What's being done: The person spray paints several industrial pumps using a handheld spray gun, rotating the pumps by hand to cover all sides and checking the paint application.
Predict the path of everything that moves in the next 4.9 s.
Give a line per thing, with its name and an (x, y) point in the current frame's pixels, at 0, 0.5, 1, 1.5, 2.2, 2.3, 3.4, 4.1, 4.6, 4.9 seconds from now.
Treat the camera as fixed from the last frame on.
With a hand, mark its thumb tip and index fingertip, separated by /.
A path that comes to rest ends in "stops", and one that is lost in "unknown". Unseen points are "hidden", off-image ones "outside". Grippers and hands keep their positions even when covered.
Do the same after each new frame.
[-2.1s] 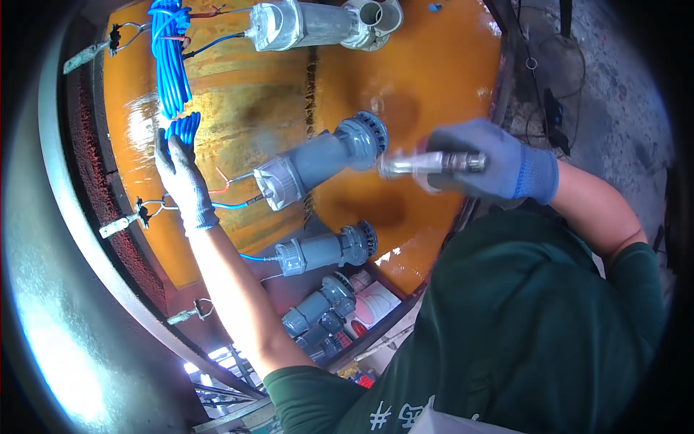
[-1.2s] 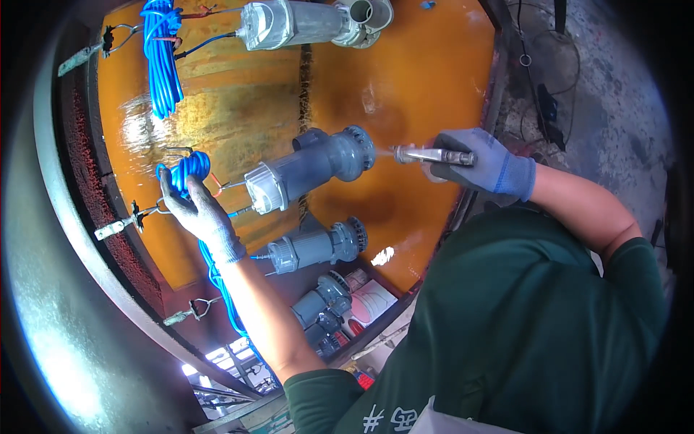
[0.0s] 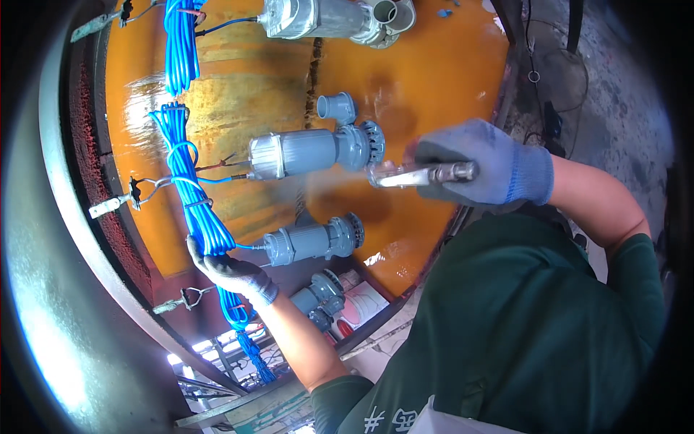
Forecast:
metal paint spray gun: (421, 175) (438, 162) (455, 158) (462, 157) (455, 161) (459, 178) (422, 99) (415, 146) (361, 155) (333, 181)
grey pump with coiled blue cable: (312, 151) (310, 158) (315, 149) (318, 136) (330, 140) (330, 140) (261, 194) (273, 191) (290, 178) (293, 175)
left hand: (205, 260)/(191, 238) (207, 254)/(192, 245) (203, 251)/(193, 243) (194, 246)/(171, 251) (175, 205)/(155, 191) (176, 208)/(158, 193) (206, 230)/(175, 228) (210, 242)/(188, 245) (227, 239)/(208, 241) (370, 246)/(368, 242)
right hand: (428, 190)/(436, 167) (450, 174)/(457, 154) (464, 170)/(469, 152) (473, 169)/(475, 152) (464, 177)/(467, 157) (466, 185)/(468, 165) (438, 137)/(434, 118) (427, 153)/(423, 130) (389, 183)/(376, 149) (355, 196)/(341, 161)

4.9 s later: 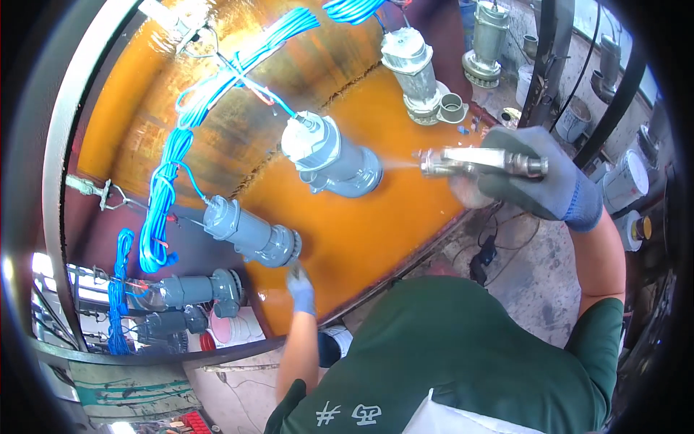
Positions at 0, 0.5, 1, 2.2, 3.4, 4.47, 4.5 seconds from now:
metal paint spray gun: (475, 165) (448, 111) (420, 118) (427, 77) (433, 53) (451, 86) (457, 105)
left hand: (301, 267)/(300, 263) (345, 346)/(346, 350) (351, 333)/(355, 338) (352, 340)/(351, 344) (207, 132)/(184, 111) (198, 131)/(184, 116) (198, 130)/(184, 116)
right hand: (490, 180)/(488, 159) (460, 140)/(450, 120) (427, 136)/(410, 106) (430, 91)/(424, 80) (443, 57)/(424, 40) (458, 107)/(448, 99) (466, 120)/(455, 107)

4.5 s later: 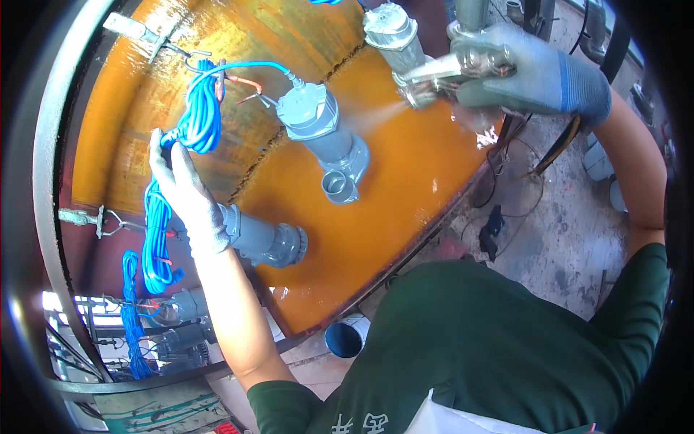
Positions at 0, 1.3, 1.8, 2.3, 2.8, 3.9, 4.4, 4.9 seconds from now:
metal paint spray gun: (450, 74) (421, 152) (393, 136) (379, 172) (403, 184) (425, 211) (446, 210) (494, 219)
left hand: (175, 146)/(159, 133) (157, 161)/(143, 148) (173, 158)/(161, 146) (198, 148)/(175, 128) (321, 203)/(294, 172) (358, 315)/(359, 315) (368, 319)/(367, 321) (374, 342)/(374, 341)
right hand: (463, 88)/(448, 76) (425, 159)/(417, 136) (405, 174)/(396, 151) (380, 189)/(392, 176) (406, 201)/(401, 184) (439, 223)/(438, 204) (452, 221)/(449, 207) (486, 223)/(487, 224)

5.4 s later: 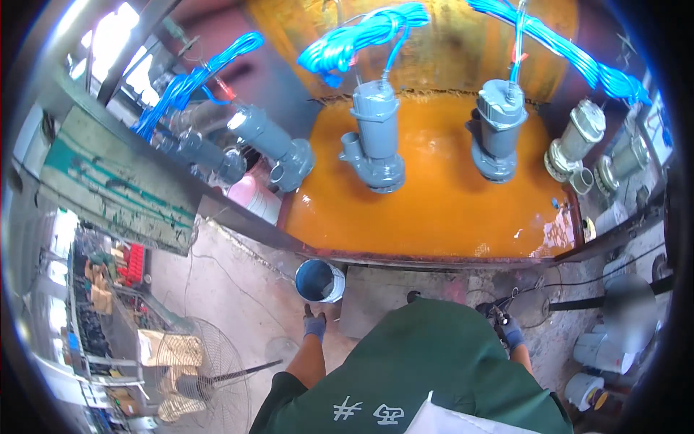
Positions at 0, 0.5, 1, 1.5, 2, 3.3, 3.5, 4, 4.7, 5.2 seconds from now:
metal paint spray gun: (497, 316) hidden hidden hidden hidden (531, 299) (553, 301) (545, 318) (525, 321) (521, 345)
left hand: (322, 314)/(304, 305) (178, 262)/(173, 259) (141, 243)/(125, 246) (136, 240)/(113, 246) (163, 255)/(145, 259) (530, 273)/(529, 272) (553, 275)/(552, 278) (550, 299)/(550, 302) (540, 329)/(537, 336) (530, 365)/(525, 372)
right hand: (494, 325)/(498, 317) (474, 331)/(482, 329) (460, 306)/(467, 304) (459, 303)/(466, 301) (469, 332)/(474, 332) (525, 303)/(533, 294) (547, 305)/(557, 297) (539, 324)/(547, 322) (517, 324)/(520, 328) (512, 343)/(516, 348)

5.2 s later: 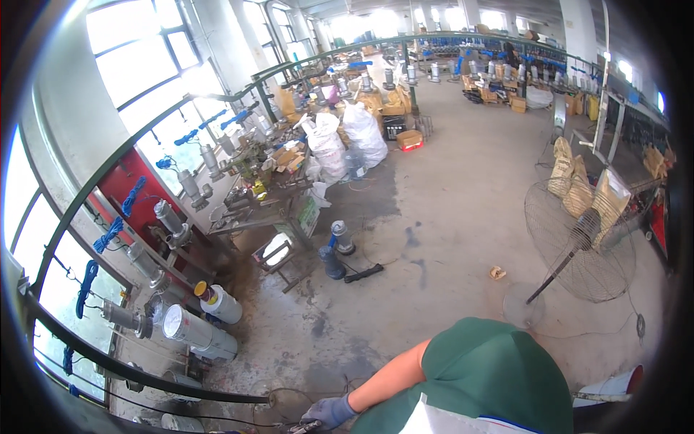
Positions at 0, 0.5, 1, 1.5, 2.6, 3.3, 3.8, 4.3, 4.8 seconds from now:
metal paint spray gun: (304, 427) (299, 425) (298, 428) outside outside outside outside outside outside
left hand: (289, 396)/(294, 391) (294, 392)/(299, 388) (291, 409)/(296, 404) outside outside outside outside outside outside
right hand: (314, 431)/(309, 425) (310, 427)/(304, 421) (311, 432)/(304, 424) outside/(316, 432) outside outside outside outside outside

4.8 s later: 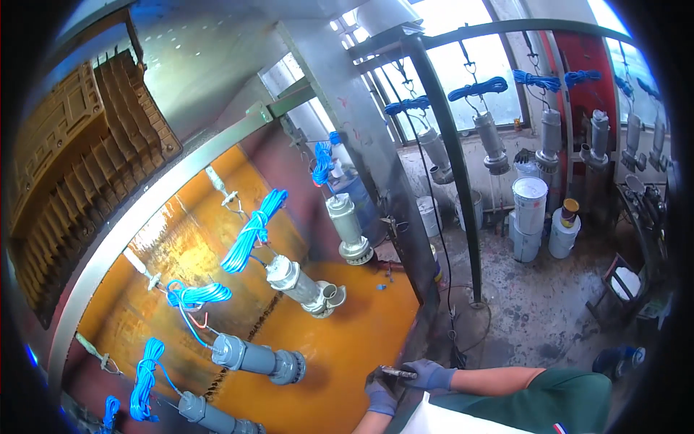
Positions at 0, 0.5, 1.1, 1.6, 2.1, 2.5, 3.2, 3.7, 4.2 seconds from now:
metal paint spray gun: (396, 373) (403, 372) (405, 374) (403, 377) (404, 374) (407, 372) (445, 317) (418, 342) (406, 351)
left hand: (378, 368)/(381, 368) (386, 365)/(389, 365) (388, 371)/(388, 370) (385, 375)/(387, 374) (386, 371)/(385, 370) (391, 370)/(389, 370) (334, 409)/(327, 404) outside outside
right hand: (400, 383)/(403, 375) (408, 380)/(410, 374) (410, 382)/(412, 376) (406, 384)/(410, 378) (408, 382)/(410, 374) (412, 381)/(411, 373) (438, 323)/(440, 326) (416, 348)/(418, 348) (402, 360)/(402, 357)

